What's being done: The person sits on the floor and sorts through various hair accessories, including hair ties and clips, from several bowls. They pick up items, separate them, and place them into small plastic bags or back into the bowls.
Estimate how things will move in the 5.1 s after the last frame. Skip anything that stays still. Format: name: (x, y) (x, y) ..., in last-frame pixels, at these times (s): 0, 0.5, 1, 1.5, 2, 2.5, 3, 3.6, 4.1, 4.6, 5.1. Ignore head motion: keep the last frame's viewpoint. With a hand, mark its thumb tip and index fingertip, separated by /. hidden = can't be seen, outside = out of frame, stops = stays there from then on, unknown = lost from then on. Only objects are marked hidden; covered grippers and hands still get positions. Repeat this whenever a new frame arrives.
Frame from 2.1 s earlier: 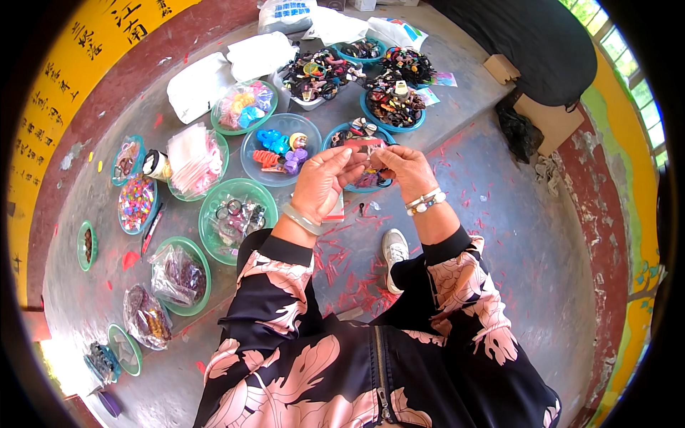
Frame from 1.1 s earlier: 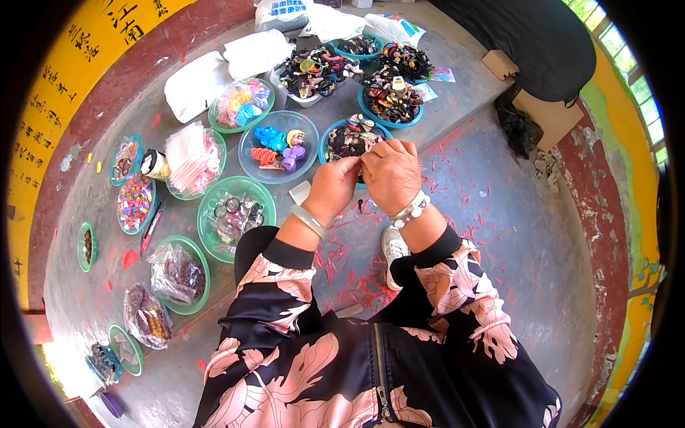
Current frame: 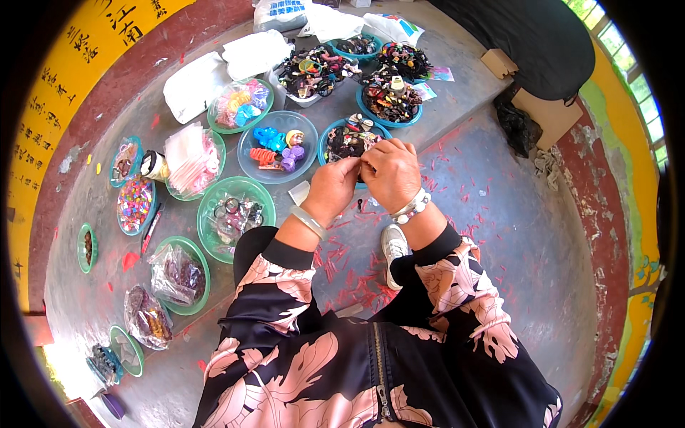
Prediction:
small clear bag with hair ties: (360, 168) (361, 169) (362, 169) (364, 164) (360, 158) (361, 161) (358, 161) (364, 165) (371, 173) (372, 185) (373, 185)
thin red peel-off strip: hidden hidden hidden (372, 154) (412, 147) (443, 151) hidden hidden hidden hidden hidden
left hand: (359, 166)/(363, 160) (360, 166)/(364, 160) (361, 167)/(365, 159) (358, 161)/(362, 160) (340, 153)/(349, 153) (343, 155)/(351, 157) (345, 155)/(352, 157) (344, 153)/(354, 154) (357, 159)/(362, 155) (358, 164)/(365, 161) (347, 157)/(361, 155)
right hand: (368, 163)/(368, 160) (370, 160)/(370, 157) (371, 161)/(370, 158) (377, 155)/(376, 152) (428, 143)/(425, 139) (457, 161)/(449, 153) (479, 163)/(478, 162) (408, 164)/(404, 154) (380, 164)/(378, 160) (381, 168)/(376, 160) (386, 168)/(377, 164)

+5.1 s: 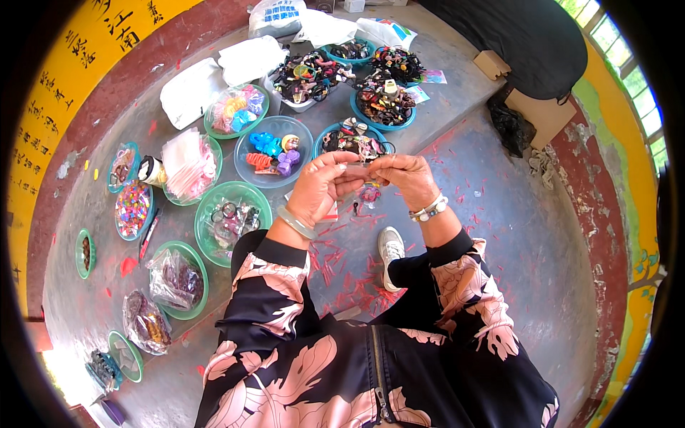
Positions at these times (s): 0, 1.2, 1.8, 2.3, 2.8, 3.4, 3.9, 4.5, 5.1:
small clear bag with hair ties: (368, 186) (364, 178) (362, 187) (363, 178) (364, 194) (360, 215) (230, 212) (229, 220) (228, 222)
left hand: (342, 159)/(356, 157) (352, 162)/(358, 163) (358, 175)/(359, 175) (355, 170)/(356, 171) (362, 185)/(363, 184) (356, 202)/(357, 202) (218, 212)/(219, 203) (224, 224)/(226, 221) (230, 223)/(235, 224)
right hand: (380, 169)/(372, 166) (375, 166)/(372, 164) (372, 172)/(370, 169) (377, 172)/(372, 169) (375, 189)/(379, 188) (382, 199)/(382, 196) (396, 180)/(394, 179) (368, 196)/(369, 193) (353, 210)/(354, 209)

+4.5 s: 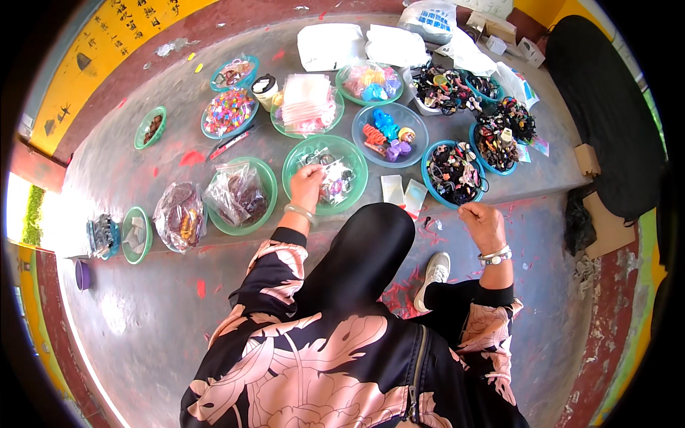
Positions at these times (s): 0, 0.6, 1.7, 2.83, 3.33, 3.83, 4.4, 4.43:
stack of clear bags with red edge: (392, 190) (392, 190) (395, 191) (457, 188) (460, 212) (455, 213) stops
left hand: (321, 170)/(323, 168) (321, 173)/(324, 176) (389, 199)/(377, 201) (439, 192)/(441, 180) (444, 214)/(449, 205) (441, 206)/(446, 204) stops
right hand: (464, 212)/(465, 210) (450, 216)/(450, 216) (396, 269)/(395, 268) (472, 207)/(472, 208) (460, 199)/(461, 204) (461, 202)/(463, 204) (455, 204)/(463, 201) (454, 205)/(462, 202)

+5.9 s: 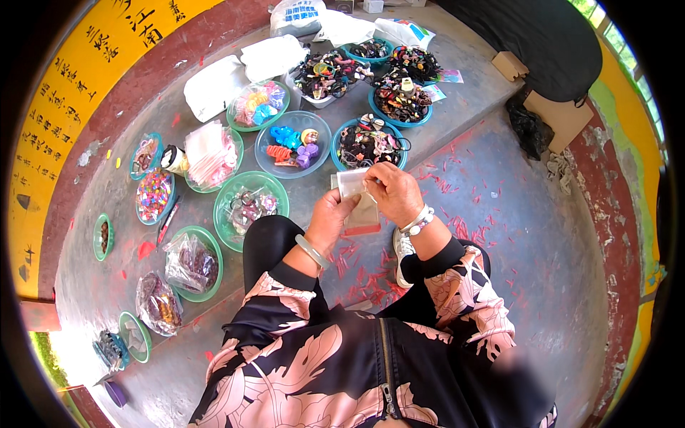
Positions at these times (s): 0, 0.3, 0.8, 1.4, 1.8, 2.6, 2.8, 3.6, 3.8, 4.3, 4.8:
stack of clear bags with red edge: (359, 205) (362, 210) (361, 209) (319, 190) (336, 198) (350, 196) stops
single clear bag with red strip: (354, 187) (361, 189) (367, 189) (398, 152) (388, 154) (378, 148) (363, 150) (374, 177) (372, 171) (374, 164) (373, 164)
left hand: (357, 198)/(363, 193) (369, 214)/(366, 189) (365, 208)/(368, 193) (319, 192)/(320, 187) (333, 200)/(332, 197) (380, 176)/(380, 164) (352, 157)/(359, 154) (366, 180)/(369, 182) (364, 175)/(367, 177) (360, 169)/(364, 168) (362, 170)/(363, 170)
right hand: (371, 181)/(373, 178) (376, 175)/(377, 170) (384, 167)/(385, 166) (432, 142)/(429, 142) (417, 149)/(416, 152) (411, 149)/(408, 151) (385, 160)/(384, 162) (387, 176)/(383, 164) (385, 175)/(382, 174) (387, 170)/(385, 169) (382, 175)/(382, 172)

